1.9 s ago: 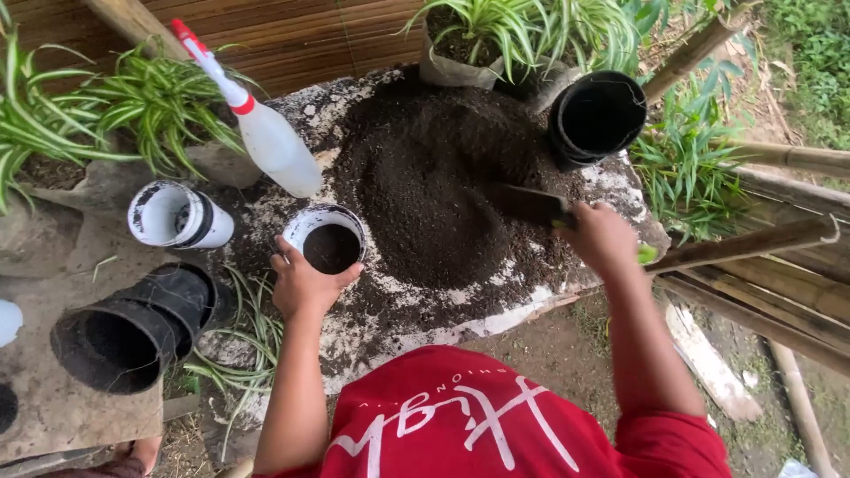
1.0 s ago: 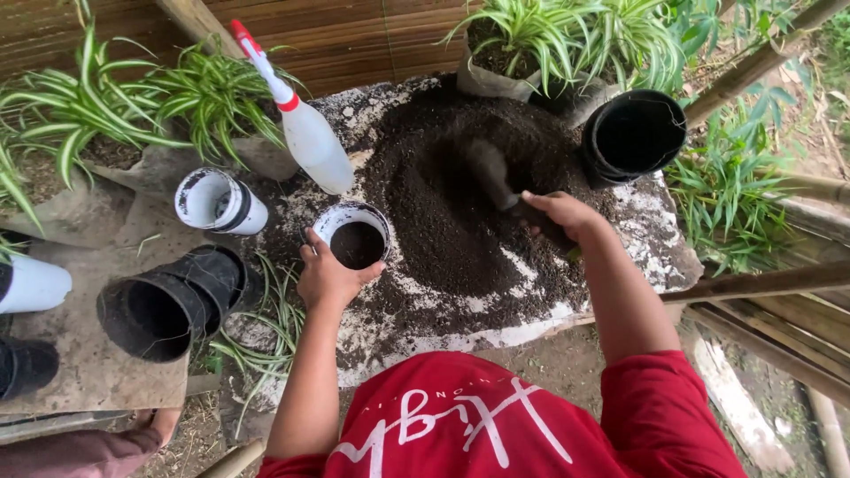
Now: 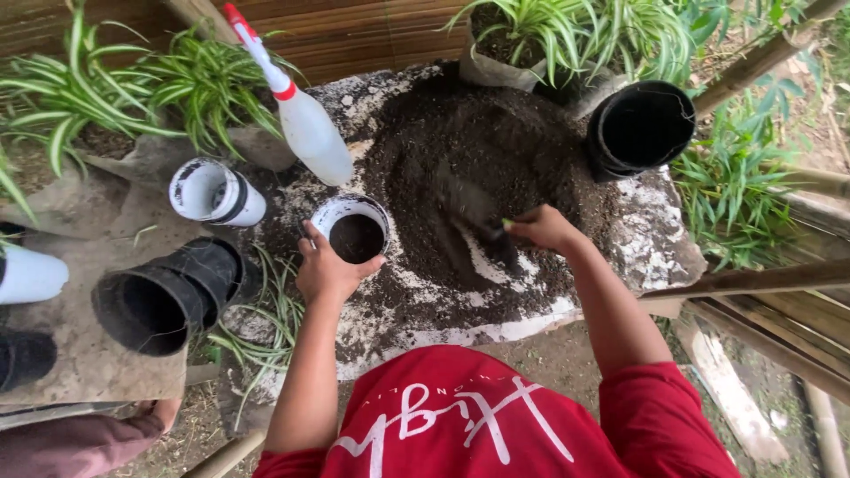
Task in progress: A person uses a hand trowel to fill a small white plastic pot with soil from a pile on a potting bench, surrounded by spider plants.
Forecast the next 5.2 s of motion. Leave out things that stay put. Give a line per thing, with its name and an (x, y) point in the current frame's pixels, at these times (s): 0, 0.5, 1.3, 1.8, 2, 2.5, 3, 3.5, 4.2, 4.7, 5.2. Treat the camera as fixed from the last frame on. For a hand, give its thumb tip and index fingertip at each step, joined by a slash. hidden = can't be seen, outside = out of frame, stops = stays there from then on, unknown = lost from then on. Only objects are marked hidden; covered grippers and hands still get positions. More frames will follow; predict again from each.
black trowel with green-tipped handle: (487, 223) (534, 217) (467, 202) (438, 245) (416, 190) (514, 186) (556, 247) (541, 219) (464, 214) (421, 220) (409, 223)
small white plastic pot with soil: (352, 232) (352, 231) (339, 241) (338, 241) (338, 241) (357, 234) (402, 228) stops
left hand: (390, 260)/(306, 225) (391, 260)/(306, 225) (379, 269)/(292, 238) (379, 270)/(293, 238) (380, 270)/(293, 239) (384, 262)/(306, 228) (430, 266)/(359, 216) (429, 267)/(357, 216) (427, 262)/(357, 215) stops
right hand: (502, 228)/(510, 223) (553, 221)/(556, 229) (486, 207)/(491, 215) (452, 255)/(459, 259) (431, 211)/(438, 215) (526, 195)/(520, 211) (557, 272)/(564, 261) (547, 244)/(560, 226) (494, 231)/(487, 204) (443, 239)/(436, 233) (435, 244)/(433, 240)

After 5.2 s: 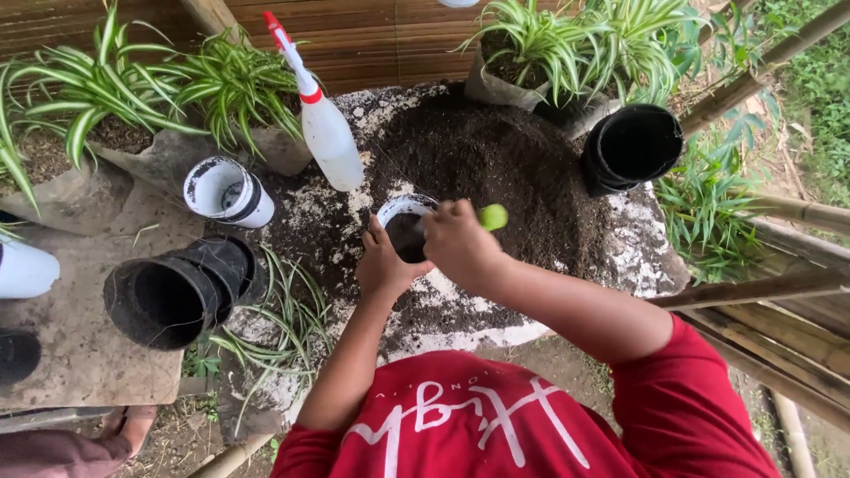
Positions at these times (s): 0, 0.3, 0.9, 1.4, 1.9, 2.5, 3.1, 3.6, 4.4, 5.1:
black trowel with green-tipped handle: (425, 226) (431, 222) (530, 229) (510, 218) (499, 201) (540, 207) (561, 235) (603, 290) (548, 213) (514, 239)
small white plastic pot with soil: (408, 230) (409, 232) (373, 240) (358, 241) stops
left hand: (433, 264)/(373, 219) (438, 260)/(373, 220) (403, 275)/(334, 235) (395, 272)/(315, 238) stops
right hand: (449, 246)/(447, 242) (450, 235)/(449, 228) (549, 271)/(556, 254) (520, 256)/(529, 232) (521, 236)/(523, 219) (544, 241)/(546, 236) (548, 278)/(565, 267) (619, 314)/(623, 298) (562, 222)/(560, 235) (528, 260)/(532, 251)

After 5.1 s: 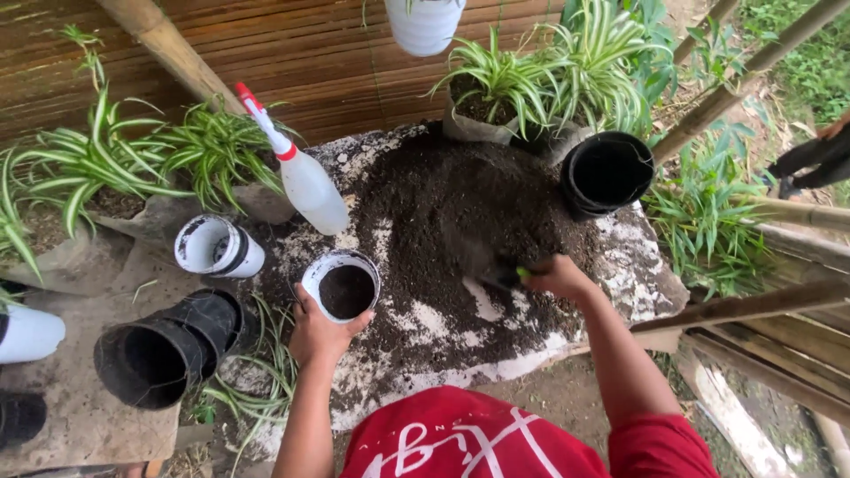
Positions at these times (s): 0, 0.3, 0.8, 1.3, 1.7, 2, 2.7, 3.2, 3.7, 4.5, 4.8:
black trowel with green-tipped handle: (502, 270) (504, 240) (527, 325) (479, 263) (444, 307) (445, 254) (421, 242) (391, 214) (468, 233) (424, 244) (389, 220)
left hand: (376, 315)/(298, 285) (379, 315)/(298, 284) (378, 315)/(297, 285) (372, 316)/(292, 288) (369, 315)/(285, 288) (360, 289)/(298, 270) (358, 286)/(313, 272) stops
right hand: (517, 291)/(522, 280) (520, 246)/(522, 251) (553, 333)/(550, 320) (496, 275)/(497, 269) (458, 305)/(460, 313) (455, 264)/(457, 270) (423, 256)/(422, 261) (391, 224)/(393, 229) (468, 251)/(468, 251) (418, 275)/(424, 254) (388, 241)/(391, 234)

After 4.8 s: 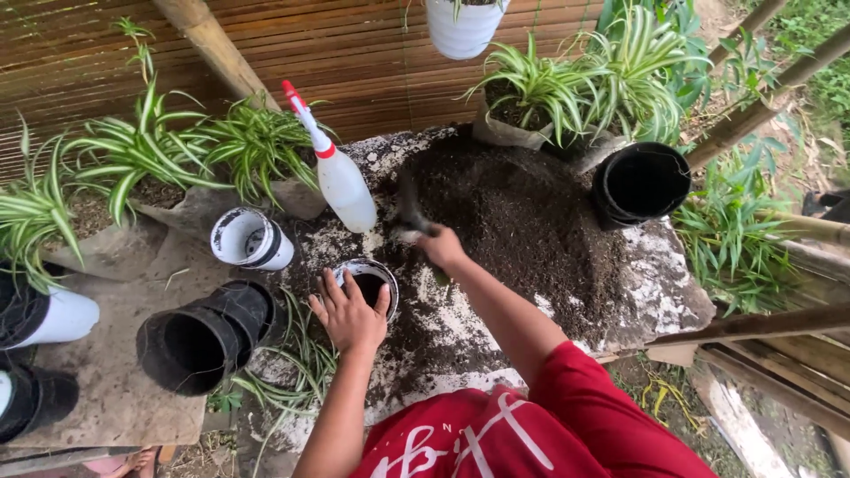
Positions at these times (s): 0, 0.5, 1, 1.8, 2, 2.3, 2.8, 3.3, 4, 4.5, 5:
black trowel with green-tipped handle: (417, 220) (526, 249) (503, 258) (543, 328) (535, 312) (517, 256) (565, 250) (568, 268) (519, 259) (549, 250) (531, 245)
left hand: (387, 287)/(345, 272) (387, 285)/(345, 270) (385, 287)/(344, 272) (385, 287)/(347, 274) (385, 286)/(347, 273) (385, 286)/(347, 275) (385, 285)/(349, 274) (396, 276)/(359, 258) stops
right hand: (415, 241)/(417, 234) (528, 269)/(532, 252) (512, 283)/(515, 266) (562, 341)/(557, 323) (553, 331)/(550, 311) (532, 272)/(534, 254) (560, 277)/(566, 258) (557, 309)/(576, 289) (528, 289)/(523, 252) (558, 274)/(554, 238) (547, 271)/(537, 235)

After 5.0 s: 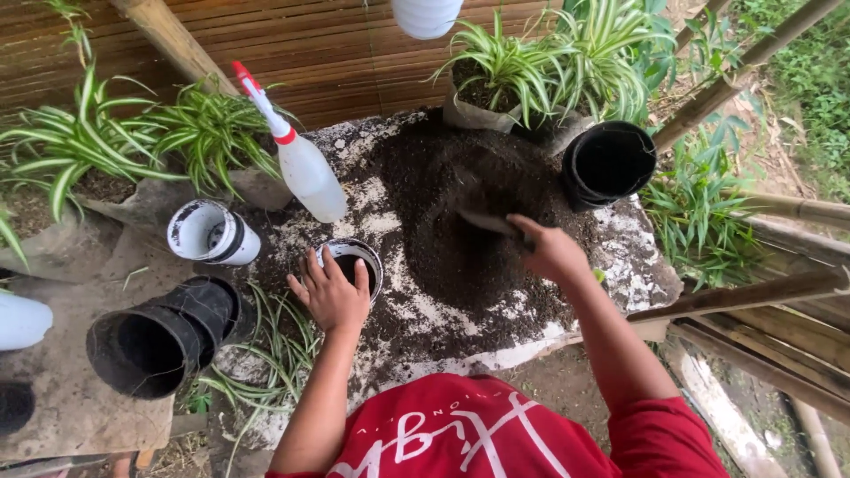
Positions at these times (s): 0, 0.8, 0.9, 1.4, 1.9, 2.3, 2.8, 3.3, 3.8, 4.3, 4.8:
black trowel with green-tipped handle: (503, 227) (445, 195) (449, 199) (413, 160) (547, 218) (527, 266) (539, 199) (507, 303) (516, 255) (429, 247) (440, 238)
right hand: (520, 253)/(509, 217) (469, 216)/(453, 184) (482, 221)/(456, 190) (435, 171)/(415, 151) (555, 245)/(569, 239) (528, 284)/(548, 296) (538, 226)/(555, 225) (523, 313)/(526, 309) (526, 259)/(533, 270) (439, 254)/(446, 264) (452, 242)/(452, 260)

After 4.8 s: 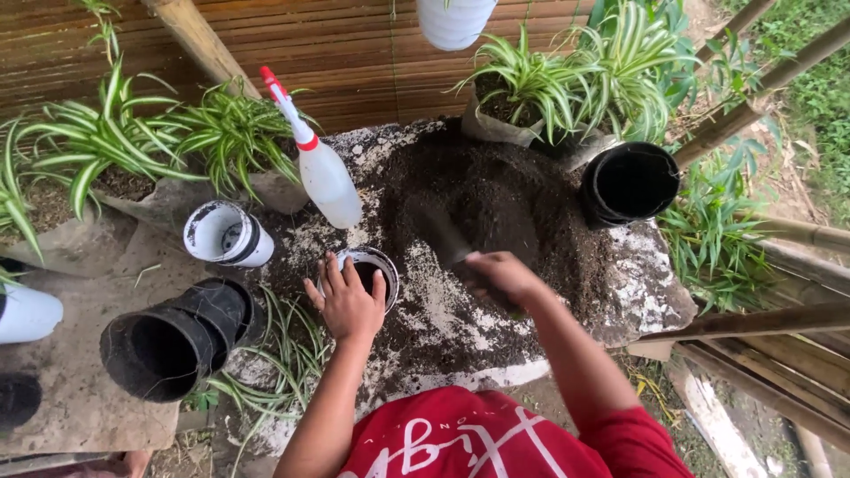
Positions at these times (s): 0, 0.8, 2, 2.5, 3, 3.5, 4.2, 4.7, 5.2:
black trowel with green-tipped handle: (456, 251) (540, 256) (547, 252) (550, 299) (542, 281) (440, 259) (494, 321) (486, 286) (471, 260)
small white plastic pot with soil: (364, 279) (361, 285) (387, 278) (401, 271) (402, 269) (405, 270) (362, 297) (345, 312) (346, 311)
left hand: (377, 275)/(348, 259) (353, 300)/(319, 283) (368, 301)/(349, 275) (382, 298)/(356, 277) (381, 293)/(357, 271) (386, 293)/(358, 271) (342, 332)/(316, 309) (326, 346)/(300, 326) (328, 343)/(301, 322)
right hand: (469, 256)/(467, 273) (534, 295)/(552, 261) (551, 284)/(558, 250) (545, 317)/(556, 303) (559, 299)/(565, 280) (475, 281)/(459, 248) (510, 333)/(510, 329) (494, 299)/(490, 291) (477, 278)/(468, 277)

